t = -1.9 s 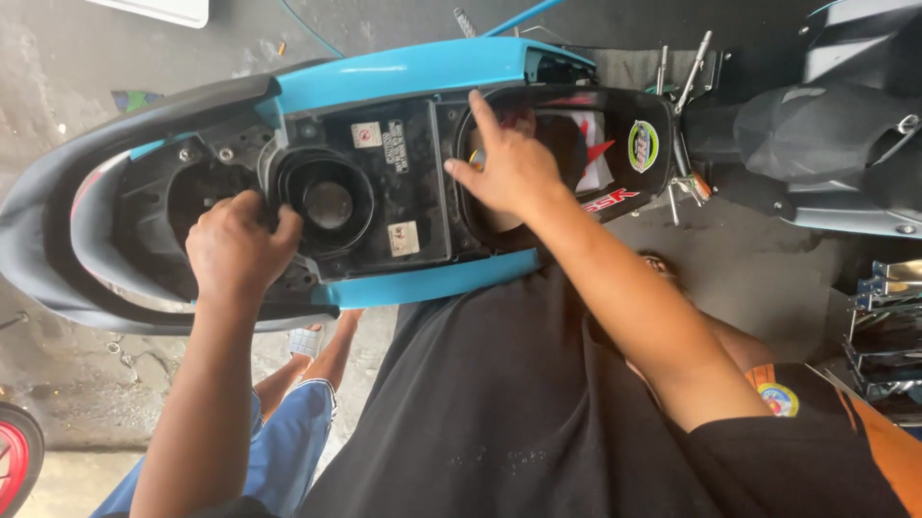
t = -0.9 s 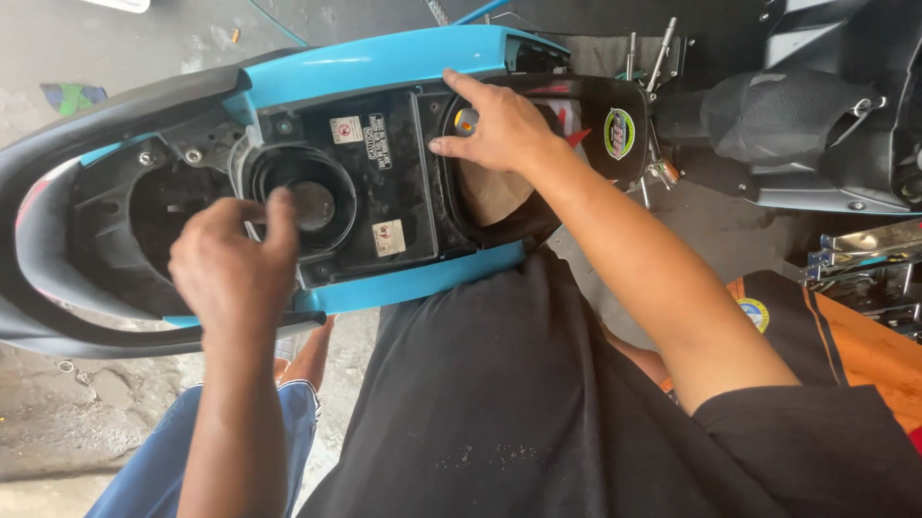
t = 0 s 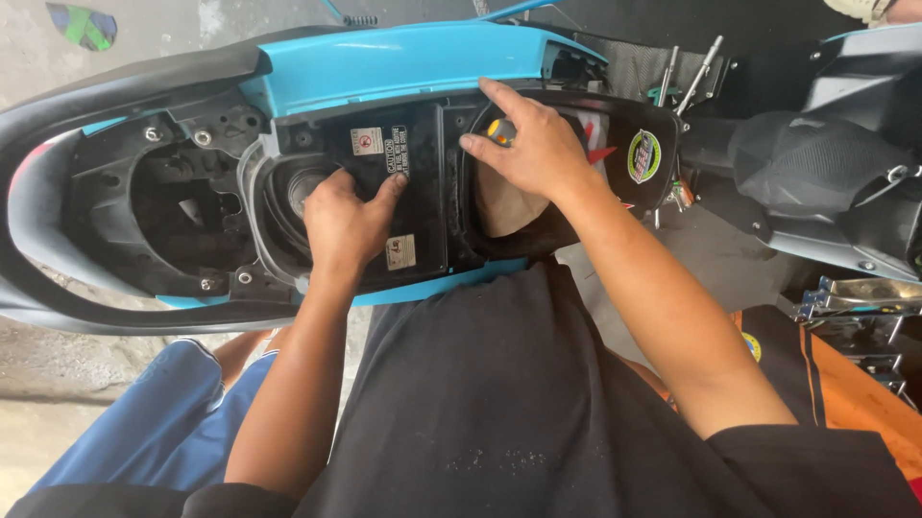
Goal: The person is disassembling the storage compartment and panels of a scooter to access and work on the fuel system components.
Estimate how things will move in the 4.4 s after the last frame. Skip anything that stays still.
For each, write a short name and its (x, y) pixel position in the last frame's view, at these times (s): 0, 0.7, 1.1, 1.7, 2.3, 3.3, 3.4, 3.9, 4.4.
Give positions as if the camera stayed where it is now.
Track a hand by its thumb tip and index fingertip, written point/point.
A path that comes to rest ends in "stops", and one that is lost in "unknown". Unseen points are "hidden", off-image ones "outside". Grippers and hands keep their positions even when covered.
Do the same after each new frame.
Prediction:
gray and yellow nut driver: (500, 131) (505, 109) (503, 108) (509, 103) (507, 76) (501, 73) (499, 72) (510, 84) (523, 252)
left hand: (399, 180)/(361, 210) (395, 177)/(353, 214) (400, 173)/(359, 206) (405, 177)/(372, 197) (401, 170)/(365, 201) (396, 169)/(361, 206) (397, 169)/(362, 204) (422, 206)/(369, 206) (422, 201)/(364, 202)
right hand: (464, 145)/(483, 81) (466, 126)/(479, 81) (469, 122)/(482, 80) (473, 125)/(492, 77) (470, 103)/(490, 88) (456, 98)/(494, 85) (460, 96)/(494, 85) (479, 102)/(494, 86) (490, 267)/(522, 245)

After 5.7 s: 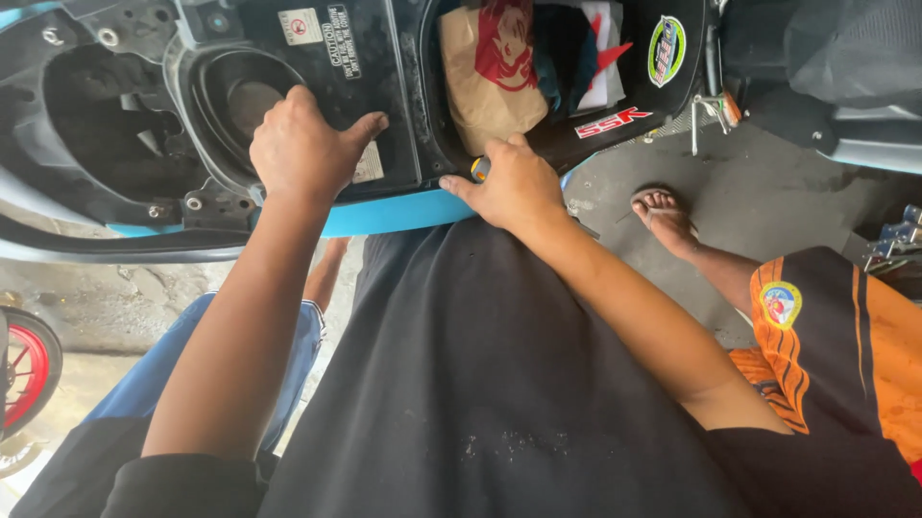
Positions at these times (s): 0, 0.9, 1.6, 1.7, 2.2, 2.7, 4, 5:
black plastic storage compartment: (421, 89) (418, 78) (408, 75) (407, 76) (410, 79) (407, 87) (378, 98) (381, 91)
gray and yellow nut driver: (480, 168) outside outside outside outside outside (429, 6) (432, 12)
left hand: (382, 121)/(309, 124) (363, 90)/(318, 125) (365, 82)/(323, 120) (366, 79)/(325, 121) (372, 83)/(331, 123) (382, 88)/(333, 127) (204, 63)/(206, 98) (208, 58)/(209, 97)
right hand: (442, 186)/(486, 170) outside outside outside outside (399, 18)/outside (386, 70)/outside (391, 67)/outside

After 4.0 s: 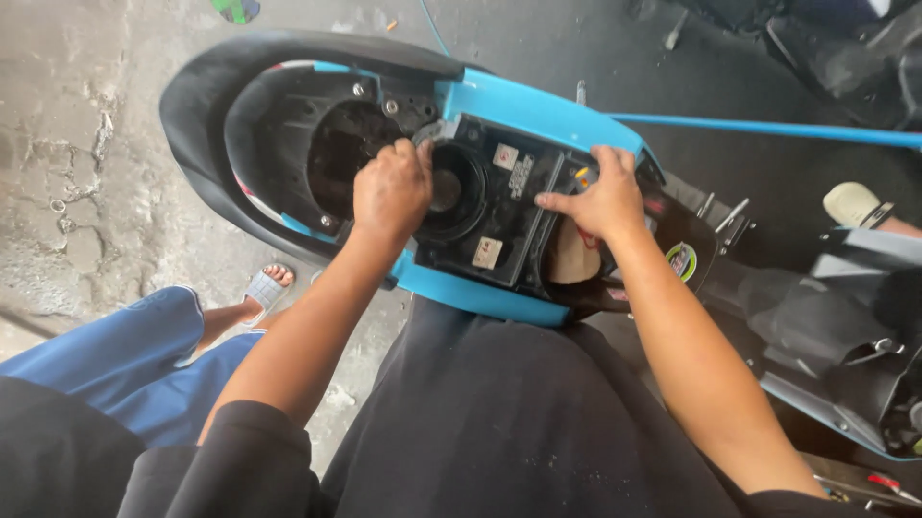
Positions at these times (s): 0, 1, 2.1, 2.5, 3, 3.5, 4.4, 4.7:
black plastic storage compartment: (542, 220) (540, 215) (554, 234) stops
gray and yellow nut driver: (583, 178) (582, 182) (574, 180) (580, 178) (582, 188) (576, 195) (590, 341) (607, 387)
left hand: (429, 142)/(406, 159) (425, 137)/(401, 157) (411, 201)/(378, 216) (388, 234)/(373, 219) (403, 241)/(377, 233) (416, 187)/(388, 189) (595, 285)/(590, 329) (549, 338)/(561, 343)
right hand: (538, 201)/(592, 150) (540, 200)/(592, 150) (539, 196)/(602, 145) (541, 198)/(601, 148) (544, 203)/(603, 154) (546, 196)/(597, 156) (572, 332)/(580, 322) (581, 396)/(607, 379)

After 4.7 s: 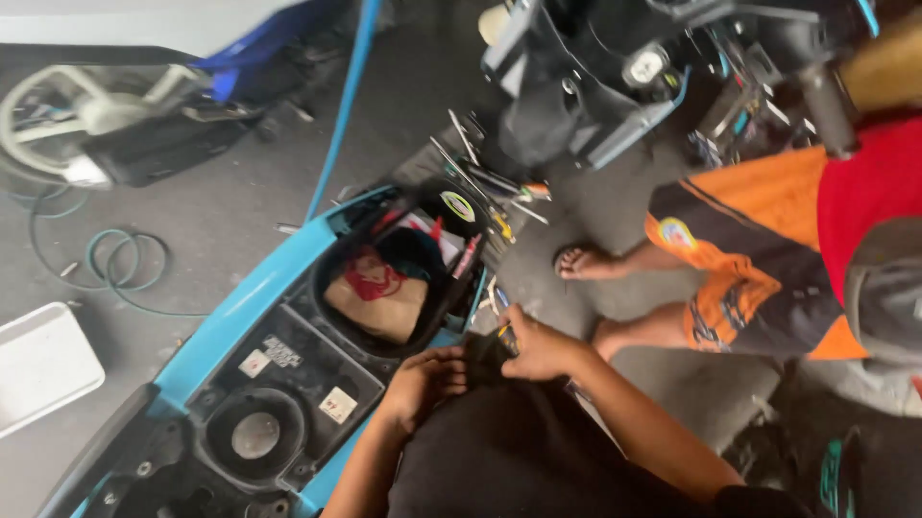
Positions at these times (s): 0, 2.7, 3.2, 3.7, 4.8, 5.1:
gray and yellow nut driver: (507, 335) hidden hidden hidden (495, 365) (510, 396)
left hand: (448, 367)/(462, 354) (450, 133)/(453, 134) (471, 137)/(475, 145) (472, 119)/(473, 125) (484, 361)/(474, 372) (482, 386)/(480, 398)
right hand: (503, 366)/(503, 330) (485, 241)/(486, 239) unknown

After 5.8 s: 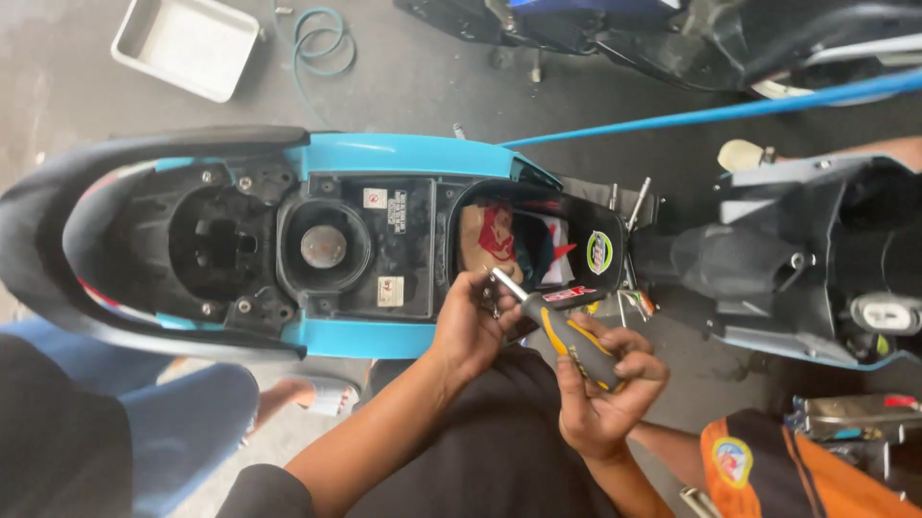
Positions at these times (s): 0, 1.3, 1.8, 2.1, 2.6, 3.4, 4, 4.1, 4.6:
gray and yellow nut driver: (565, 334) (513, 192) (491, 177) (504, 184) (515, 173) hidden hidden hidden (480, 176)
left hand: (486, 275)/(506, 270) (463, 204)/(476, 192) (479, 215)/(493, 206) (442, 240)/(425, 215) (441, 247)/(442, 217) (448, 214)/(443, 183) (450, 197)/(434, 197) (459, 200)/(444, 194) (445, 184)/(461, 177)
right hand: (570, 362)/(619, 370) (526, 208)/(524, 177) (513, 191)/(491, 164) (536, 201)/(510, 173) (540, 187)/(522, 154) (480, 190)/(487, 178) (499, 184)/(463, 164) (465, 158)/(479, 159) (471, 198)/(486, 148)

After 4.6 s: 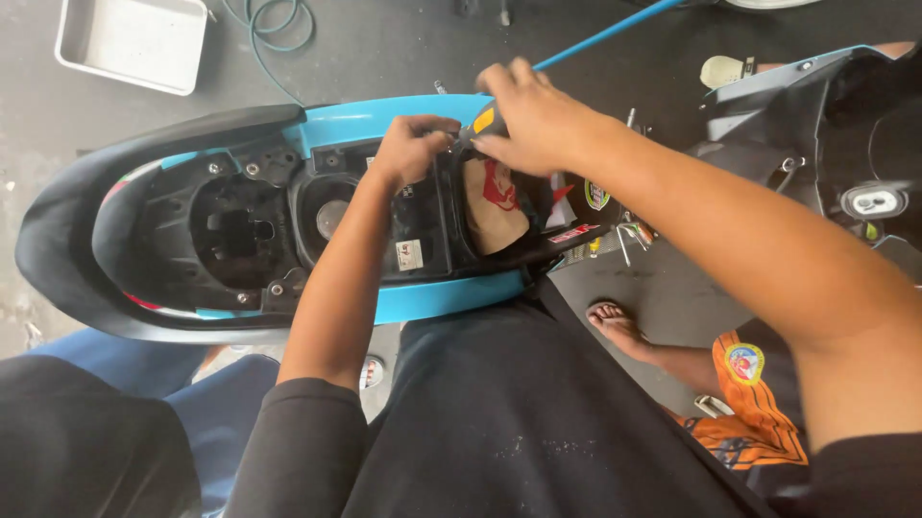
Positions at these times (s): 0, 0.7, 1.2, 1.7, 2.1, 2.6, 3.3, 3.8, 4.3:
gray and yellow nut driver: (484, 122) (484, 128) (487, 132) (486, 137) (477, 142) (479, 140) (478, 139) (484, 139) (488, 146)
left hand: (446, 138)/(460, 129) (434, 129)/(459, 130) (433, 126)/(457, 126) (406, 134)/(423, 114) (320, 221)/(291, 234) (305, 219)/(294, 231) (302, 221)/(293, 232) (274, 224)/(281, 232) (294, 226)/(371, 201)
right hand: (479, 146)/(486, 93) (504, 148)/(477, 112) (489, 93)/(527, 119) (503, 163)/(485, 111) (509, 156)/(476, 125) (489, 119)/(512, 117) (500, 152)/(499, 120) (499, 151)/(507, 115) (490, 156)/(524, 128)

